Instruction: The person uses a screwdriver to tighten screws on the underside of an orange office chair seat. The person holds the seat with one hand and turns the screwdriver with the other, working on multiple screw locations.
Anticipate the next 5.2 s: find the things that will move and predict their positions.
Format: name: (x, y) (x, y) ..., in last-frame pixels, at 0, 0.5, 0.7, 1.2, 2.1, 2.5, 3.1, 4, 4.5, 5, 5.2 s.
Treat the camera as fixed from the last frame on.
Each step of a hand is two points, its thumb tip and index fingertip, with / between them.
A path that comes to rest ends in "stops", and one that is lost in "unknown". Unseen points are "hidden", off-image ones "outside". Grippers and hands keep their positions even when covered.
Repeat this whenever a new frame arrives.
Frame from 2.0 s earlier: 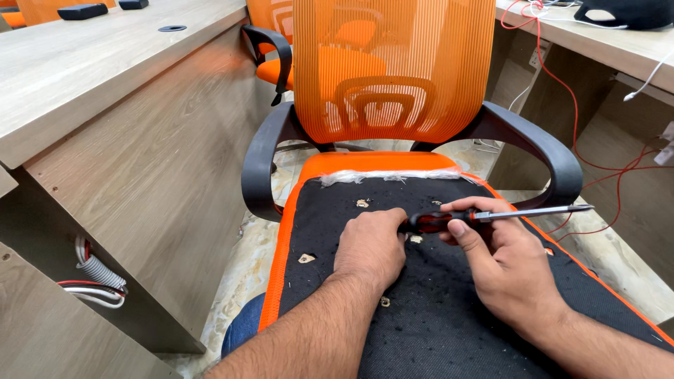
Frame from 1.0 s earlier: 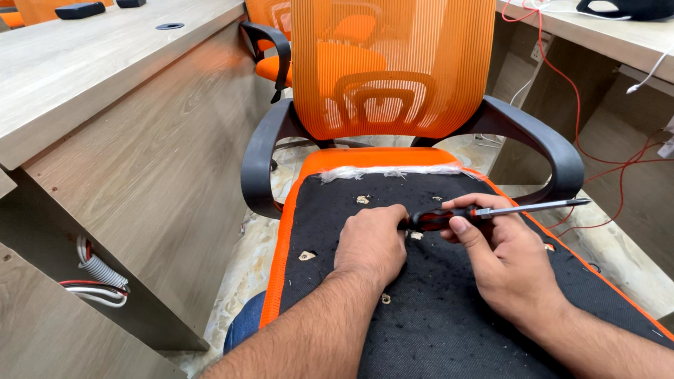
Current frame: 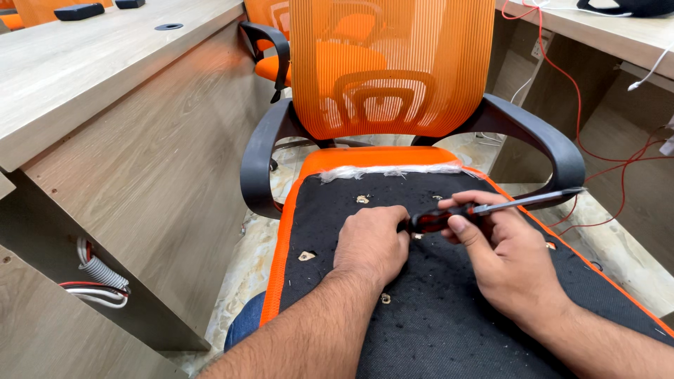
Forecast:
red and black screwdriver: (477, 211) (481, 209) (477, 210) (493, 204) (431, 213) (422, 229) (422, 222) (452, 201) (466, 210) (543, 198) (554, 179)
small black screw: hidden hidden hidden hidden hidden hidden hidden hidden (403, 216) (473, 235) (494, 216)
bunch of small black screws: (403, 225) (403, 226) (403, 227) (407, 227) (408, 225) (406, 224) (407, 223) (401, 221) (397, 221) (391, 217) (390, 217)
left hand: (408, 234)/(405, 229) (409, 235)/(405, 230) (407, 234)/(406, 230) (409, 232)/(404, 228) (410, 230)/(404, 228) (411, 229)/(405, 229) (408, 228)/(403, 228) (388, 222)/(386, 217) (405, 228)/(398, 224) (391, 225)/(383, 215) (391, 226)/(383, 216)
right hand: (457, 221)/(452, 198) (459, 221)/(454, 202) (458, 222)/(454, 202) (476, 208)/(470, 201) (438, 243)/(435, 204) (432, 252)/(426, 213) (430, 249)/(438, 206) (472, 211)/(480, 195) (517, 196)/(522, 191) (593, 149)/(589, 162) (601, 132)/(601, 140)

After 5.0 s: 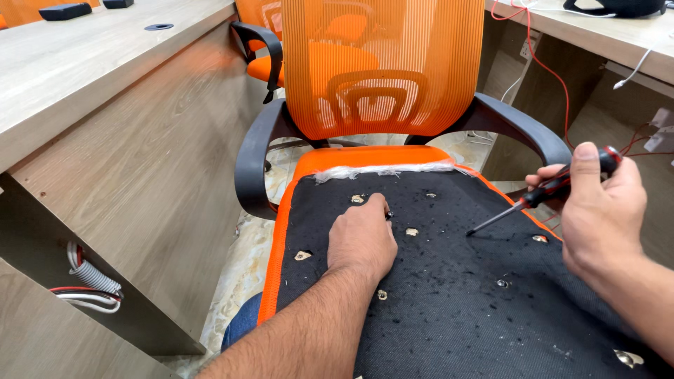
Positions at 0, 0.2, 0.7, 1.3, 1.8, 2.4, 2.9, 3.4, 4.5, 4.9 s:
red and black screwdriver: (539, 195) (549, 176) (546, 187) (605, 199) (609, 204) (598, 195) (561, 154) (555, 157) (564, 160) (565, 160)
small black screw: (470, 233) (490, 213) (486, 209) (537, 231) (552, 234) (542, 234) (537, 232) stops
right hand: (588, 146)/(584, 158) (595, 128)/(594, 136) (585, 155)/(585, 160) (630, 193)/(612, 197) (630, 191)/(608, 198) (633, 159)/(601, 182) (549, 156)/(538, 169) (556, 160)/(535, 171) (567, 165)/(555, 167) (554, 164)/(557, 168)

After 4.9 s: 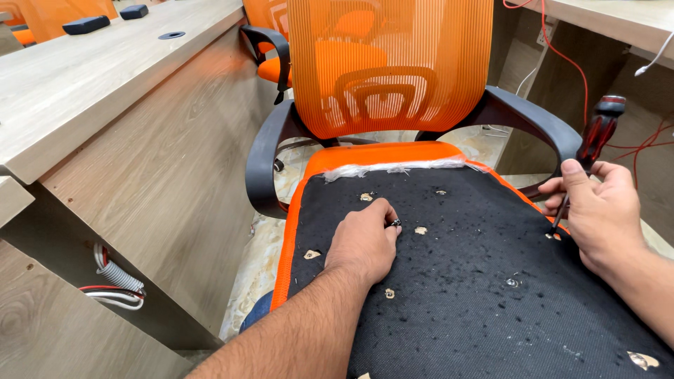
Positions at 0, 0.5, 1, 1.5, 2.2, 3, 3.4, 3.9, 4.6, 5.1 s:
red and black screwdriver: (584, 158) (579, 157) (581, 156) (577, 155) (574, 156) (577, 157) (575, 156) (567, 159) (577, 159) (578, 156)
right hand: (572, 162)/(575, 166) (578, 165)/(571, 168) (579, 163)/(569, 167) (576, 161)/(568, 164) (571, 163)/(568, 163) (578, 162)/(560, 167) (574, 163)/(560, 167) (563, 169)/(569, 169) (567, 168)/(571, 166) (578, 163)/(563, 166)

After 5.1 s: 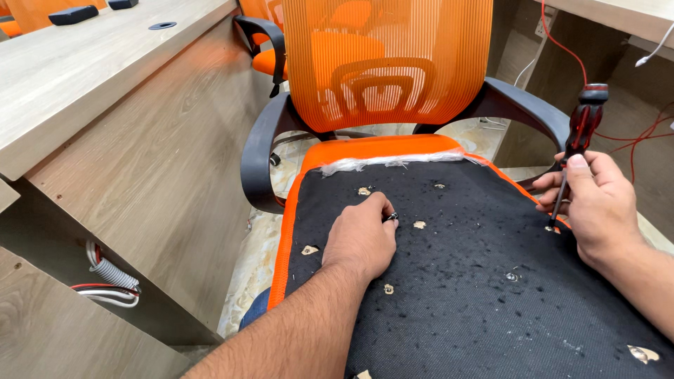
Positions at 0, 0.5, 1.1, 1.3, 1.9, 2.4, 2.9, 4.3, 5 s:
red and black screwdriver: (575, 149) (586, 150) (585, 149) (581, 149) (584, 149) (584, 149) (586, 149) (590, 149) (577, 149)
right hand: (575, 157)/(560, 160) (576, 158)/(568, 161) (591, 154)/(568, 161) (588, 156)/(567, 163) (588, 156)/(567, 163) (579, 158)/(582, 160) (591, 155)/(575, 160) (587, 157)/(574, 159) (581, 157)/(562, 162)

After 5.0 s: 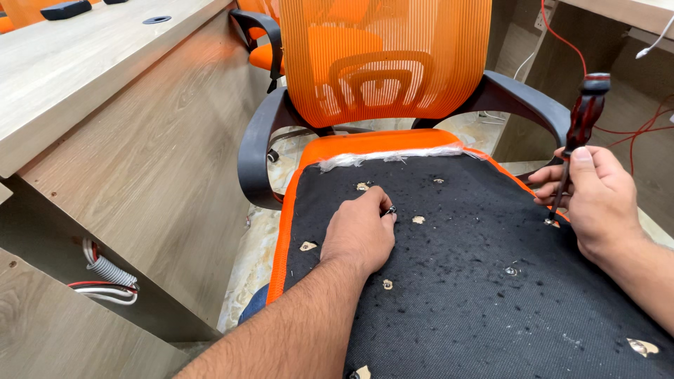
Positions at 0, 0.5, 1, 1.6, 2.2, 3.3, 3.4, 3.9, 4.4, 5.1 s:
right hand: (580, 150)/(561, 155) (572, 149)/(566, 149) (579, 148)/(563, 154) (576, 150)/(566, 150) (580, 149)/(571, 150) (587, 150)/(575, 153) (581, 151)/(576, 152) (589, 148)/(573, 155) (581, 150)/(576, 151) (580, 148)/(566, 154)

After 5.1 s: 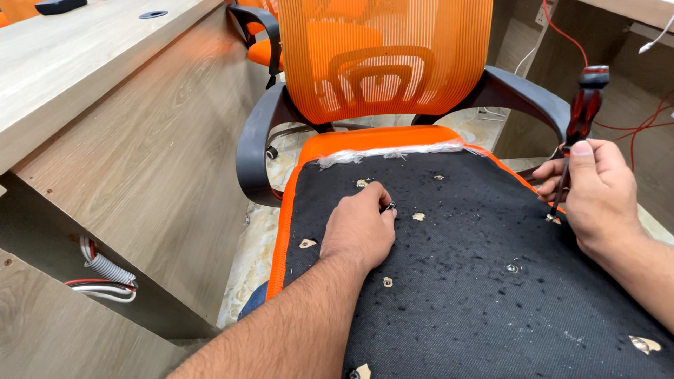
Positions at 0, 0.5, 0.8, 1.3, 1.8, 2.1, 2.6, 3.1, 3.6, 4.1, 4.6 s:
red and black screwdriver: (575, 136) (580, 136) (579, 135) (583, 135) (589, 137) (588, 137) (584, 137) (588, 136) (582, 136) (586, 137) (579, 139)
right hand: (581, 144)/(566, 150) (576, 142)/(566, 147) (577, 142)/(569, 147) (579, 143)/(574, 146) (580, 144)/(582, 146) (578, 144)/(584, 147) (585, 144)/(573, 148) (591, 141)/(575, 149) (581, 144)/(573, 148) stops

